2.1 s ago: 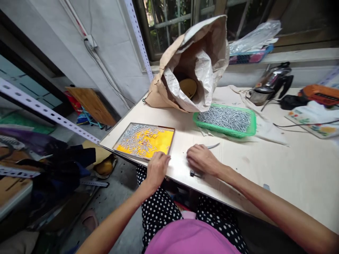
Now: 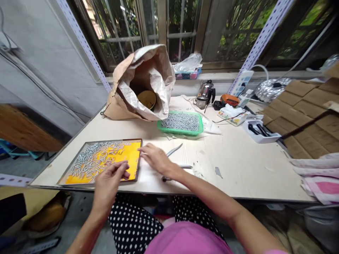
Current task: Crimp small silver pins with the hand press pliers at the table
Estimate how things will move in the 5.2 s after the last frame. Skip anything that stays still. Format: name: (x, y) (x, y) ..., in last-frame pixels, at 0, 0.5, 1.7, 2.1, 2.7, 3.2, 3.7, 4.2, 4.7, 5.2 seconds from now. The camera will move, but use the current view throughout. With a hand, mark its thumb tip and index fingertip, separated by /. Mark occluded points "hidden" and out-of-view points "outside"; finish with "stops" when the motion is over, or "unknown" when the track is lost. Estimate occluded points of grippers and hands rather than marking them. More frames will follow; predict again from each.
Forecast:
silver hand press pliers: (175, 161) (173, 163) (175, 163) (174, 164) (174, 166) (179, 165) (180, 168) (169, 172) stops
small silver pin: (128, 163) hidden (166, 173) (166, 175) (167, 175) hidden hidden hidden hidden hidden
left hand: (129, 163)/(129, 164) (153, 172)/(155, 174) (169, 172)/(164, 178) (171, 174)/(163, 179) (172, 175)/(164, 180) (178, 174)/(178, 160) (180, 174)/(179, 171) (146, 158)/(146, 155) (136, 162)/(137, 163) (134, 160)/(136, 163)
right hand: (142, 156)/(137, 152) (185, 170)/(182, 169) (187, 166)/(185, 170) (184, 169)/(183, 169) (182, 172)/(178, 155) (181, 173)/(179, 161) (184, 172)/(186, 171) (182, 175)/(177, 163) (161, 184)/(162, 186) (159, 168)/(157, 169)

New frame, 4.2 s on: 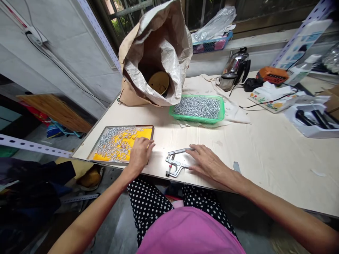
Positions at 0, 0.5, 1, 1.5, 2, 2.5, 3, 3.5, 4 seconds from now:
small silver pin: hidden hidden hidden (152, 150) (167, 167) stops
left hand: (154, 145)/(154, 143) (146, 148)/(147, 149) (144, 146)/(147, 149) (152, 151)/(153, 151) (172, 166)/(165, 170) (171, 168)/(165, 171) (174, 184)/(180, 181) (170, 167)/(170, 170) (171, 168)/(165, 171)
right hand: (191, 166)/(187, 153) (169, 172)/(170, 173) (166, 157)/(165, 157) (184, 136)/(182, 133) (188, 168)/(188, 169) (186, 165)/(187, 165) (189, 147)/(187, 149) (186, 152)/(186, 153) (191, 154)/(190, 154)

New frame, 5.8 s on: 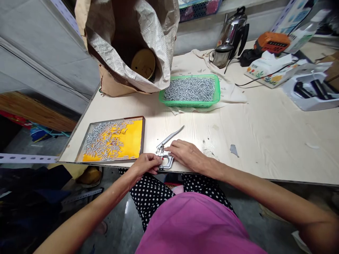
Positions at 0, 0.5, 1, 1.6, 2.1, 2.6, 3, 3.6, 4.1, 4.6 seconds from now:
silver hand press pliers: (168, 150) (167, 147) (170, 153) (170, 152) (170, 152) (169, 152) (170, 152) (180, 149) (180, 145) (178, 144)
left hand: (166, 161)/(161, 163) (163, 160)/(161, 161) (164, 159)/(160, 163) (164, 161)/(160, 164) (165, 162)/(160, 167) (165, 162)/(159, 167) (165, 162)/(159, 168) (179, 156)/(180, 139) (180, 150)/(178, 145) (179, 154)/(178, 140)
right hand: (169, 152)/(166, 152) (162, 162)/(156, 160) (180, 157)/(177, 147) (184, 158)/(177, 151) (178, 157)/(175, 138) (181, 159)/(173, 135) (181, 156)/(179, 143) (186, 158)/(181, 142) (184, 147)/(185, 146) (184, 152)/(181, 135)

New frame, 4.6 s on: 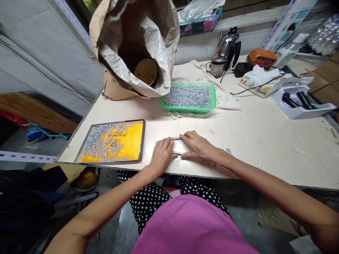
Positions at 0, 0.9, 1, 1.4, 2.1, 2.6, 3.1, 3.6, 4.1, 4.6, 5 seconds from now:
silver hand press pliers: (176, 147) (163, 151) (163, 153) (160, 153) (160, 152) (164, 150) (166, 150) (167, 152) stops
small silver pin: hidden hidden hidden hidden hidden (154, 150) (158, 158) (160, 160) (161, 162) (162, 164) (161, 165)
left hand: (177, 156)/(176, 143) (185, 179)/(179, 160) (186, 180)/(179, 161) (188, 183)/(179, 164) (124, 135)/(126, 137) (152, 151)/(153, 152) (159, 156)/(158, 159) (163, 160)/(160, 163) (165, 162)/(159, 166) stops
right hand: (182, 155)/(179, 139) (160, 152)/(159, 151) (157, 159)/(159, 159) (147, 150)/(145, 153) (171, 143)/(168, 142) (176, 153)/(177, 155) (181, 152)/(180, 156) (182, 152)/(182, 157) (182, 154)/(181, 157) (181, 160)/(172, 136) (180, 157)/(178, 143)

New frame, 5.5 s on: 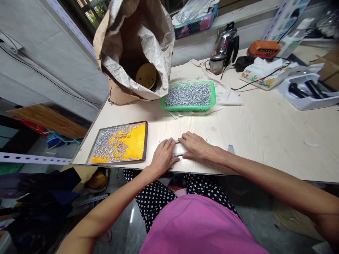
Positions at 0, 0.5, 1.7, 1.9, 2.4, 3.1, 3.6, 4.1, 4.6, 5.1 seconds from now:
silver hand press pliers: (177, 149) (181, 149) (166, 154) (167, 154) (168, 152) stops
left hand: (177, 159)/(176, 144) (182, 153)/(180, 146) (199, 173)/(192, 155) (199, 175)/(191, 155) (198, 176)/(189, 163) (158, 161)/(159, 160) (156, 133)/(157, 135) (139, 133)/(140, 136) (141, 138)/(143, 140) (147, 143)/(147, 143)
right hand: (184, 156)/(181, 144) (186, 152)/(186, 148) (168, 148)/(168, 148) (161, 163)/(165, 163) (162, 162)/(166, 163) (175, 152)/(174, 151) (177, 155)/(174, 152) stops

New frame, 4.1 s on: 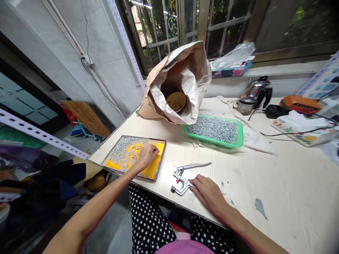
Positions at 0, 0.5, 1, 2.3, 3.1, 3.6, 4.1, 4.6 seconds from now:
silver hand press pliers: (184, 178) (184, 179) (184, 177) (187, 177) (187, 180) (186, 183) (187, 183) (199, 180)
small silver pin: hidden hidden (165, 160) (177, 182) (177, 186) (177, 191) (177, 192) hidden
left hand: (159, 150)/(159, 152) (159, 155)/(160, 157) (165, 163)/(165, 163) (180, 181)/(174, 185) (179, 187)/(175, 189) (182, 194)/(173, 196) (181, 192)/(172, 195) (200, 189)/(201, 173)
right hand: (192, 186)/(189, 182) (191, 186)/(190, 183) (192, 186)/(190, 183) (198, 188)/(199, 189) (198, 190)/(199, 187) (201, 198)/(196, 167) (201, 194)/(203, 180) (202, 190)/(202, 175)

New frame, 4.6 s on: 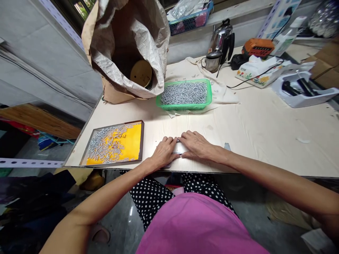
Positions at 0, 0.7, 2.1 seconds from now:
silver hand press pliers: (179, 147) (177, 139) (163, 148)
left hand: (180, 154)/(179, 141) (180, 139)/(176, 140) (188, 163)/(184, 150)
right hand: (182, 154)/(180, 142) (177, 140)/(181, 140) (156, 152)/(157, 153)

